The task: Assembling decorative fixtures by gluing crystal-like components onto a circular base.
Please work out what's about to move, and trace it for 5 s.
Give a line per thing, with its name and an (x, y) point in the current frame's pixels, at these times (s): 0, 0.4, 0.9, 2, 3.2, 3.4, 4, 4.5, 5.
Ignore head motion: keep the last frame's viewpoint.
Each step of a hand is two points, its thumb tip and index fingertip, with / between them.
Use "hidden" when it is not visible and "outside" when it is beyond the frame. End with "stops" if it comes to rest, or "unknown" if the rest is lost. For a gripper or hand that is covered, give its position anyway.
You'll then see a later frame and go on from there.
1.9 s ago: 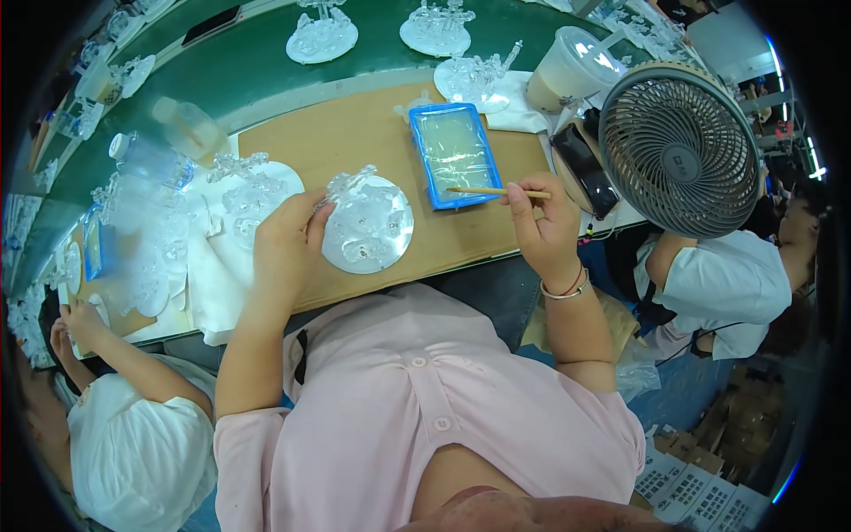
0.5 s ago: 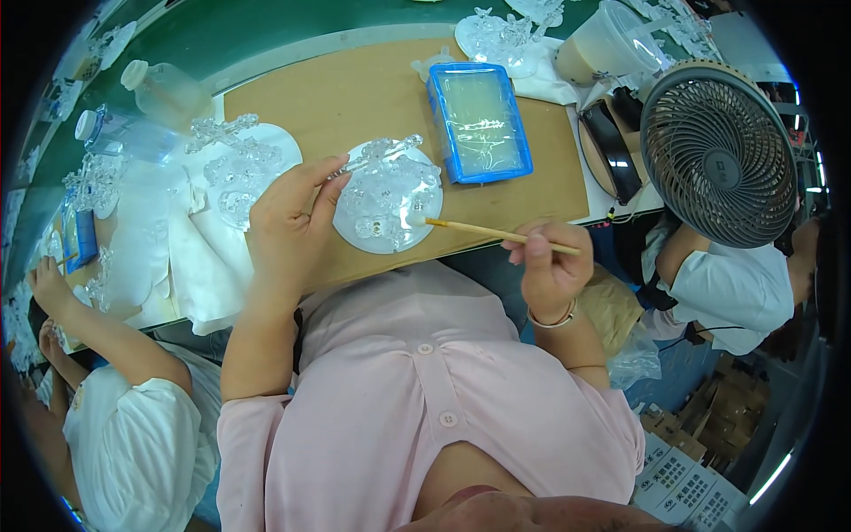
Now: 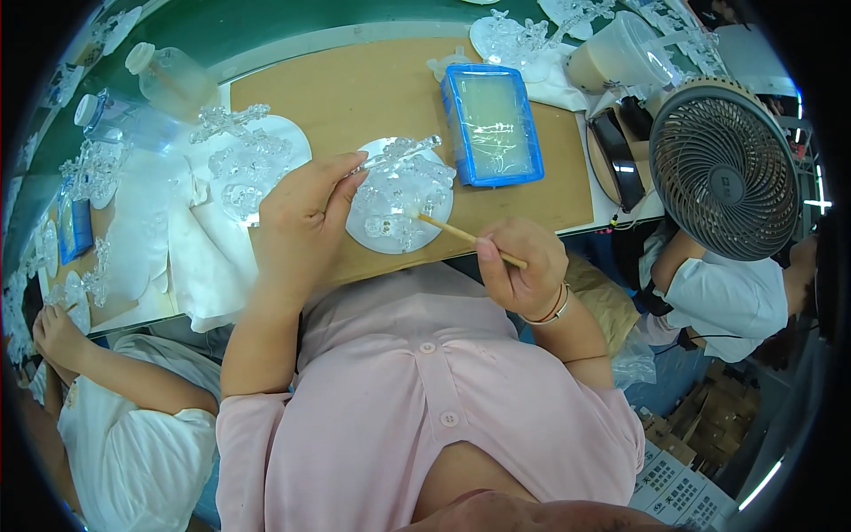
wooden-handled glue brush: (469, 238) (455, 232) (443, 221) (400, 188) (504, 184) (502, 210) (504, 228) (467, 233) (500, 245)
left hand: (354, 176)/(356, 157) (360, 174)/(363, 156) (368, 172)/(371, 159) (366, 176)/(376, 156) (358, 175)/(364, 159) (359, 173)/(360, 158) (348, 178)/(342, 167) (351, 186)/(345, 174) (348, 217)/(368, 129)
right hand: (482, 234)/(491, 237) (471, 243)/(482, 241) (463, 217)/(467, 212) (422, 230)/(414, 217) (514, 184)/(513, 178) (514, 219)/(516, 211) (518, 248)/(523, 245) (487, 253)/(491, 251) (516, 261)/(518, 262)

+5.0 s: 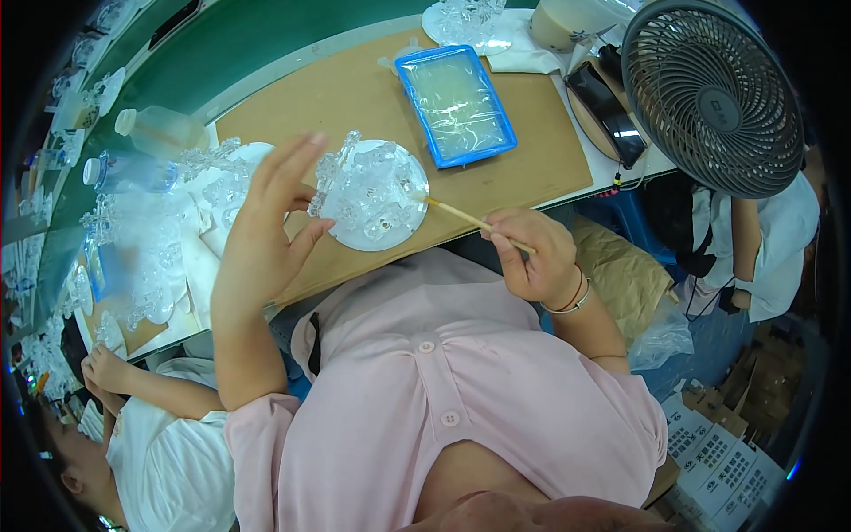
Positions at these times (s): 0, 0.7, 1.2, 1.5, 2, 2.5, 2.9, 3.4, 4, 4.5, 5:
wooden-handled glue brush: (476, 222) (480, 221) (473, 209) (453, 250) (478, 229) (534, 159) (505, 205) (469, 204) (452, 228) (472, 238) (467, 238)
left hand: (325, 221)/(317, 140) (350, 253)/(331, 180) (370, 248)/(326, 186) (377, 245)/(325, 191) (382, 241)/(327, 189) (383, 232)/(316, 179) (371, 234)/(304, 172) (344, 220)/(322, 186) (370, 231)/(357, 219) (367, 251)/(347, 198) (353, 249)/(351, 216)
right hand: (498, 236)/(497, 236) (496, 231)/(494, 230) (494, 219)/(494, 217) (475, 258)/(475, 257) (504, 239)/(503, 232) (564, 162)/(562, 155) (540, 200)/(537, 190) (492, 196)/(490, 191) (475, 225)/(474, 223) (497, 231)/(495, 230) (492, 229)/(489, 226)

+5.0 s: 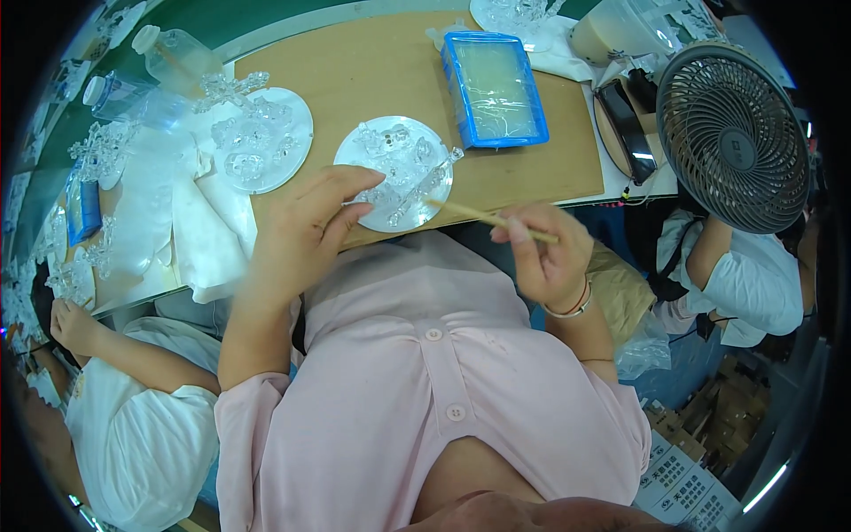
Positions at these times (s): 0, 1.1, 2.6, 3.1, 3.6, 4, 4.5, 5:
wooden-handled glue brush: (492, 219) (505, 226) (457, 238) (552, 200) (601, 204) (587, 172) (581, 155) (556, 147)
round base with crystal ornaments: (394, 173) (389, 162) (404, 149) (403, 135) outside outside stops
round base with crystal ornaments: (262, 140) (262, 140) (262, 140) (262, 140) (262, 140) (262, 140) (291, 131) (348, 154)
left hand: (369, 214)/(376, 177) (405, 196)/(405, 183) (403, 198)/(404, 185) (389, 169)/(391, 157) outside (306, 78)/(287, 32) (266, 86)/(258, 76) (300, 134)/(293, 110)
right hand: (518, 215)/(516, 211) (520, 229)/(517, 227) (479, 251)/(478, 245) (599, 212)/(595, 207) (642, 268)/(646, 242) (647, 268)/(632, 220) (643, 232)/(638, 205) (595, 158)/(590, 155)

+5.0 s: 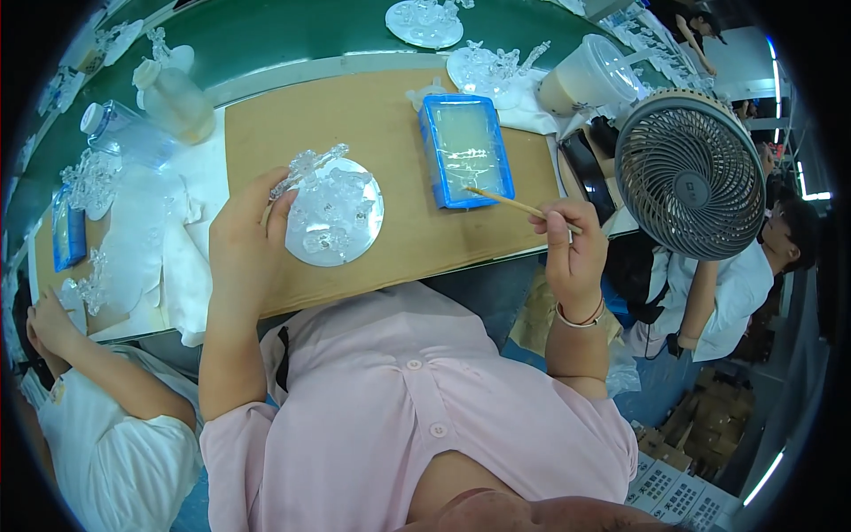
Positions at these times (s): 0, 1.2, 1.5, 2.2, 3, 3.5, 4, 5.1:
wooden-handled glue brush: (521, 206) (520, 172) (522, 169) (460, 233) (409, 237) (374, 238) (338, 254) (444, 192)
round base with crystal ornaments: (331, 211) (347, 219) (349, 219) (352, 219) stops
left hand: (289, 193)/(284, 169) (303, 212)/(294, 182) (305, 211)/(301, 189) (313, 203)/(310, 189) (317, 204)/(313, 190) (321, 204)/(316, 194) (320, 204)/(316, 193) (313, 204)/(309, 195)
right hand: (556, 215)/(552, 212) (552, 143)/(551, 157) (564, 132)/(556, 149) (511, 233)/(510, 226) (431, 241)/(435, 238) (403, 239)/(404, 235) (361, 303)/(357, 302) (461, 184)/(459, 182)

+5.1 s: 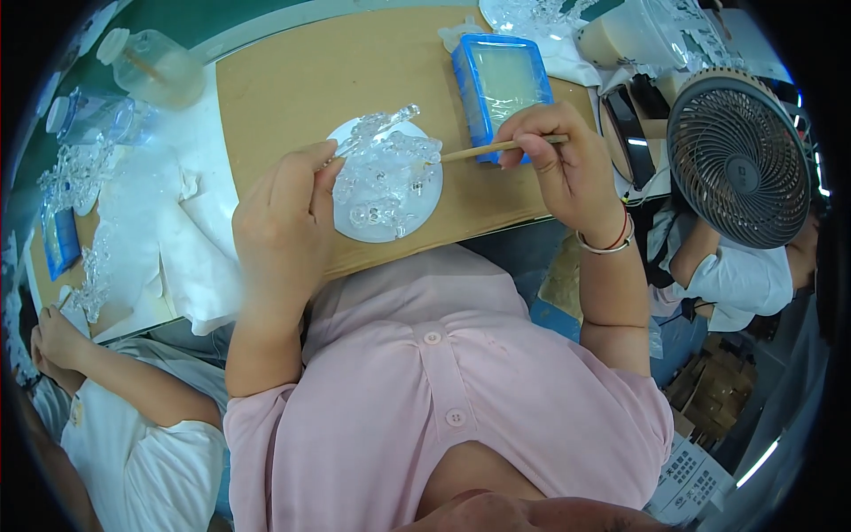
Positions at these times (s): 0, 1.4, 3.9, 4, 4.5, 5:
wooden-handled glue brush: (496, 148) (459, 221) (509, 214) (515, 194) (482, 229) (506, 223)
left hand: (334, 162)/(330, 152) (321, 207)/(305, 107) (391, 233)/(336, 155) (396, 231)/(341, 160) (405, 228)/(345, 161) (394, 230)/(356, 153)
right hand: (518, 140)/(513, 136) (482, 249)/(488, 244) (537, 207)/(536, 204) (542, 200)/(539, 198) (509, 239)/(510, 235) (533, 235)/(531, 232)

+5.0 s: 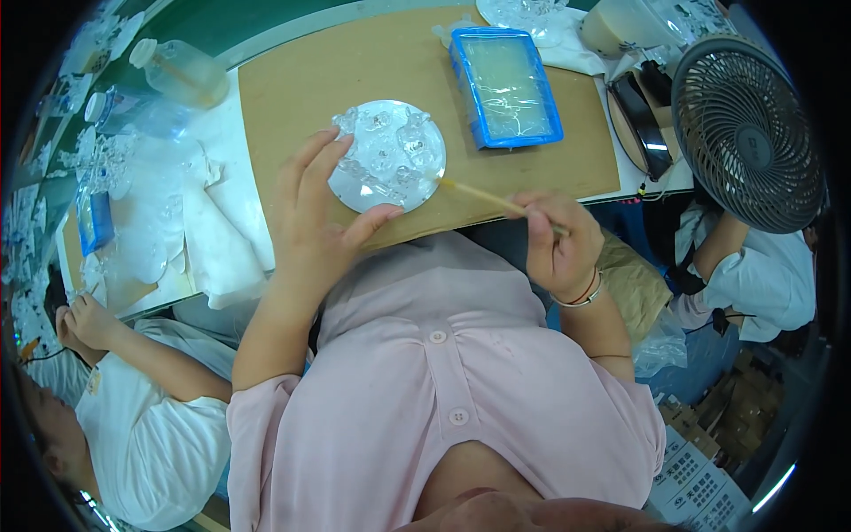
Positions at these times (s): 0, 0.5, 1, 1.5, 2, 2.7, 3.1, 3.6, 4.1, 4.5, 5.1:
wooden-handled glue brush: (500, 202) (488, 203) (456, 212) (480, 213) (580, 156) (490, 195) (502, 166) (462, 217) (492, 197) (510, 177) (501, 193)
round base with crystal ornaments: (386, 157) (385, 160) (381, 159) (388, 160) (394, 159) (397, 157) (400, 158) (406, 155) stops
left hand: (393, 211)/(350, 137) (353, 183)/(341, 157) (359, 193)/(356, 176) (386, 201)/(379, 184) (366, 180)/(359, 155) (382, 191)/(374, 175) (383, 191)/(376, 176) (396, 187)/(388, 173) (396, 187)/(388, 171) (393, 189)/(386, 176) (388, 191)/(382, 176)
right hand: (529, 214)/(526, 210) (520, 214)/(518, 210) (494, 235)/(492, 232) (509, 225)/(506, 223) (626, 174)/(616, 166) (517, 190)/(514, 188) (520, 172)/(520, 168) (490, 231)/(489, 230) (510, 192)/(513, 190) (527, 170)/(529, 167) (507, 186)/(517, 183)

